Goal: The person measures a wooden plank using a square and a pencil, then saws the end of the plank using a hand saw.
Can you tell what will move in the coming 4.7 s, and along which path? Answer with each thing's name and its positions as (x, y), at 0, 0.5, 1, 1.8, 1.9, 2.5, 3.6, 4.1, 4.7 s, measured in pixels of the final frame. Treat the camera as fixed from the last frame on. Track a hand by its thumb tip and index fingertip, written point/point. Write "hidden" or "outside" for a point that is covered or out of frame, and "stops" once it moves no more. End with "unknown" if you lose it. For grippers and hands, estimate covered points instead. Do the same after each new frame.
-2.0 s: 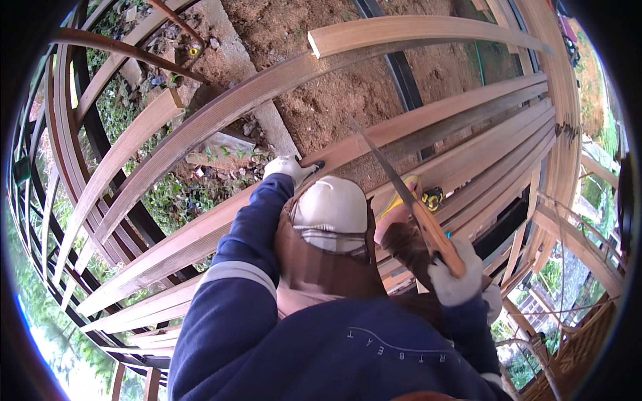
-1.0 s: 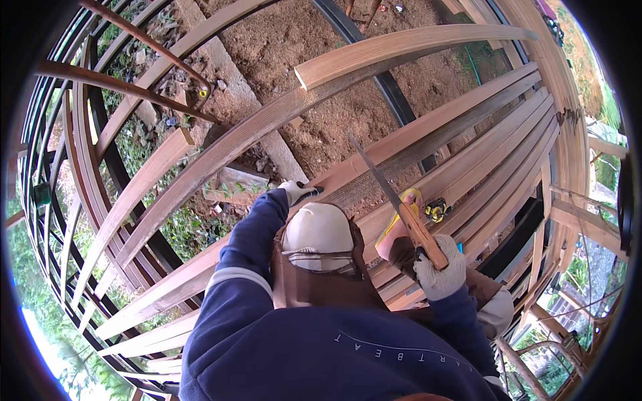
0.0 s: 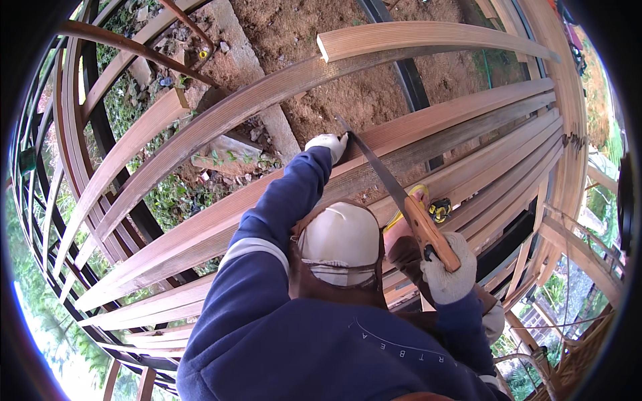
hand saw with wooden handle: (399, 196) (402, 191) (404, 190) (387, 167) (401, 188) (395, 182) (376, 158) (395, 186) (403, 206)
long reddish wooden plank: (349, 149) (350, 151) (351, 152) (353, 151) (352, 152) (353, 152) (345, 152) (318, 167) (318, 168)
left hand: (345, 135)/(330, 144) (347, 137)/(333, 146) (348, 137)/(334, 146) (348, 137)/(333, 145) (349, 137)/(334, 146) (349, 137)/(334, 146) (341, 147)/(325, 145) (305, 192)/(277, 167) (304, 192)/(279, 167)
right hand: (428, 258)/(435, 246) (432, 243)/(437, 229) (430, 233)/(435, 221) (416, 212)/(421, 206) (424, 228)/(428, 222) (420, 225)/(423, 219) (404, 205)/(407, 201) (422, 236)/(426, 229) (426, 255)/(429, 247)

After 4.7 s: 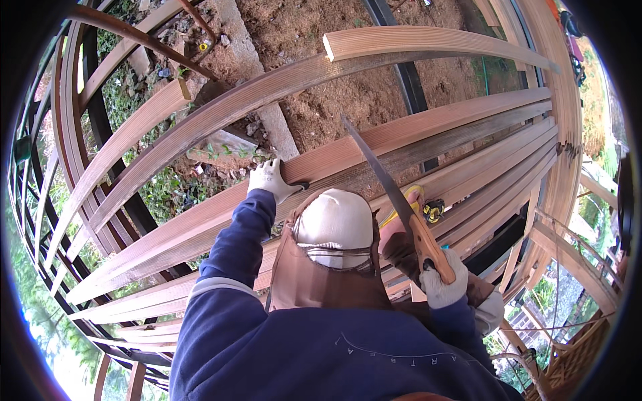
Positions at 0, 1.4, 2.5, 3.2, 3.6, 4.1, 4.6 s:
hand saw with wooden handle: (400, 205) (401, 210) (363, 141) (405, 217) (397, 203) (406, 218) (406, 220)
right hand: (421, 253)/(424, 245) (421, 255)/(425, 242) (392, 195)/(394, 193) (421, 262)/(424, 254) (415, 254)/(417, 244) (424, 260)/(425, 248) (423, 260)/(423, 247)

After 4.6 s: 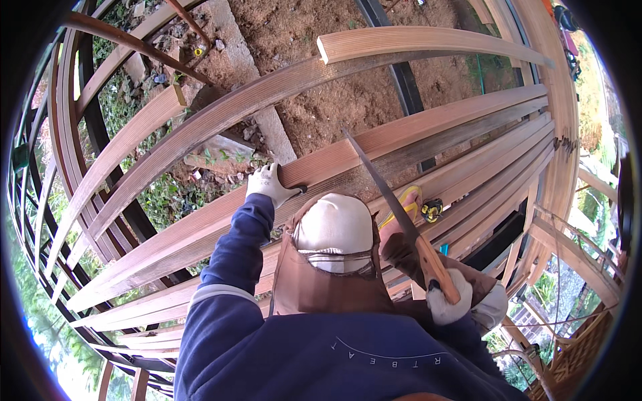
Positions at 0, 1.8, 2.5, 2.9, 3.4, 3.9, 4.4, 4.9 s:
hand saw with wooden handle: (404, 221) (402, 216) (359, 144) (360, 146) (495, 206) (488, 197) (445, 203) (392, 188)
long reddish wooden plank: (314, 167) (314, 169) (311, 168) (313, 167) (311, 164) (296, 148) (299, 154) (306, 163)
left hand: (301, 191)/(274, 165) (300, 192)/(274, 170) (298, 192)/(273, 167) (301, 190)/(273, 167) (296, 177)/(278, 171) (278, 163)/(256, 148) (280, 167)/(268, 158) (298, 180)/(273, 164)
right hand: (423, 260)/(422, 247) (418, 255)/(420, 240) (385, 194)/(388, 192) (387, 198)/(389, 194) (509, 281)/(512, 271) (507, 269)/(511, 254) (471, 267)/(480, 253) (413, 246)/(419, 234)

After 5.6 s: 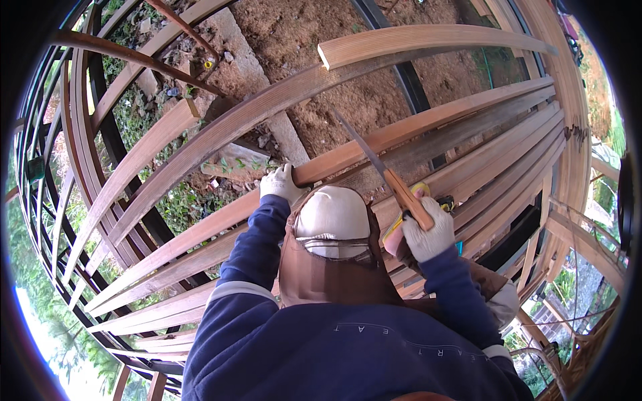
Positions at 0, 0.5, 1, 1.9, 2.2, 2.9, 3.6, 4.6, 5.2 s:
hand saw with wooden handle: (385, 172) (373, 154) (372, 154) (373, 156) (386, 176) (409, 211) (365, 146) (405, 208) (395, 187)
right hand: (413, 226)/(418, 219) (404, 207)/(408, 201) (407, 210)/(409, 200) (406, 215)/(410, 208) (411, 221)/(416, 216) (431, 251)/(431, 238) (400, 203)/(404, 200) (419, 237)/(422, 230) (421, 230)/(424, 227)

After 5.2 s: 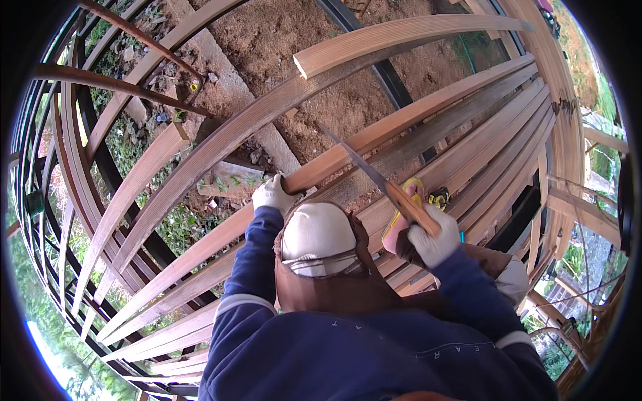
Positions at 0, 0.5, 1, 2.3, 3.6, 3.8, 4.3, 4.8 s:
hand saw with wooden handle: (383, 184) (549, 181) (525, 166) (445, 145) (390, 229) (386, 223) (384, 207) (378, 186)
long reddish wooden plank: (308, 174) (312, 160) (305, 172) (289, 189) (305, 176) stops
left hand: (303, 196)/(281, 184) (296, 165)/(277, 170) (284, 179)/(273, 181) (281, 174)/(263, 178) (290, 161)/(274, 177) stops
right hand: (415, 224)/(418, 221) (534, 294)/(544, 280) (531, 278)/(544, 265) (467, 233)/(470, 214) (429, 312)/(439, 285) (422, 305)/(434, 277) (410, 263)/(415, 248) (396, 229)/(402, 219)

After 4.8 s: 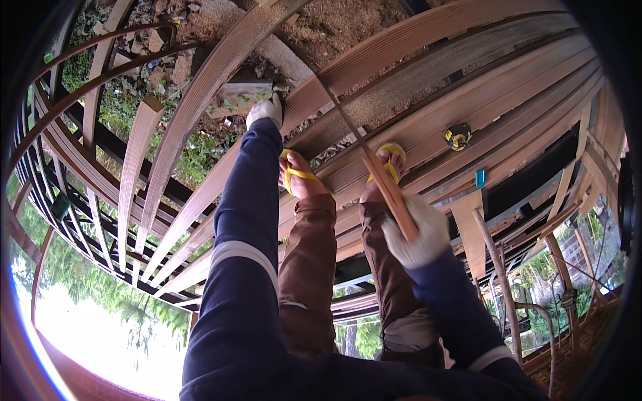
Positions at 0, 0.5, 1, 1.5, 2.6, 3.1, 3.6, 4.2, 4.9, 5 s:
hand saw with wooden handle: (362, 144) (329, 97) (373, 158) (344, 112) (459, 205) (463, 210) (441, 290) (493, 257) (464, 199) (474, 184)
long reddish wooden plank: (298, 104) (298, 106) (296, 104) (296, 106) (266, 117) stops
left hand: (276, 90)/(270, 104) (276, 93)/(269, 104) (275, 93)/(266, 106) (272, 94)/(262, 107) (298, 261)/(293, 254) (300, 279)/(299, 270) (223, 256)/(227, 252) (270, 250)/(270, 240) (308, 174)/(296, 161) (309, 166)/(291, 143)
right hand: (378, 201)/(389, 188) (353, 159)/(362, 147) (381, 210)/(392, 197) (359, 159)/(369, 149) (454, 260)/(460, 252) (456, 257)/(459, 248) (424, 316)/(427, 311) (470, 295)/(475, 289) (455, 247)/(461, 234) (463, 238)/(469, 226)

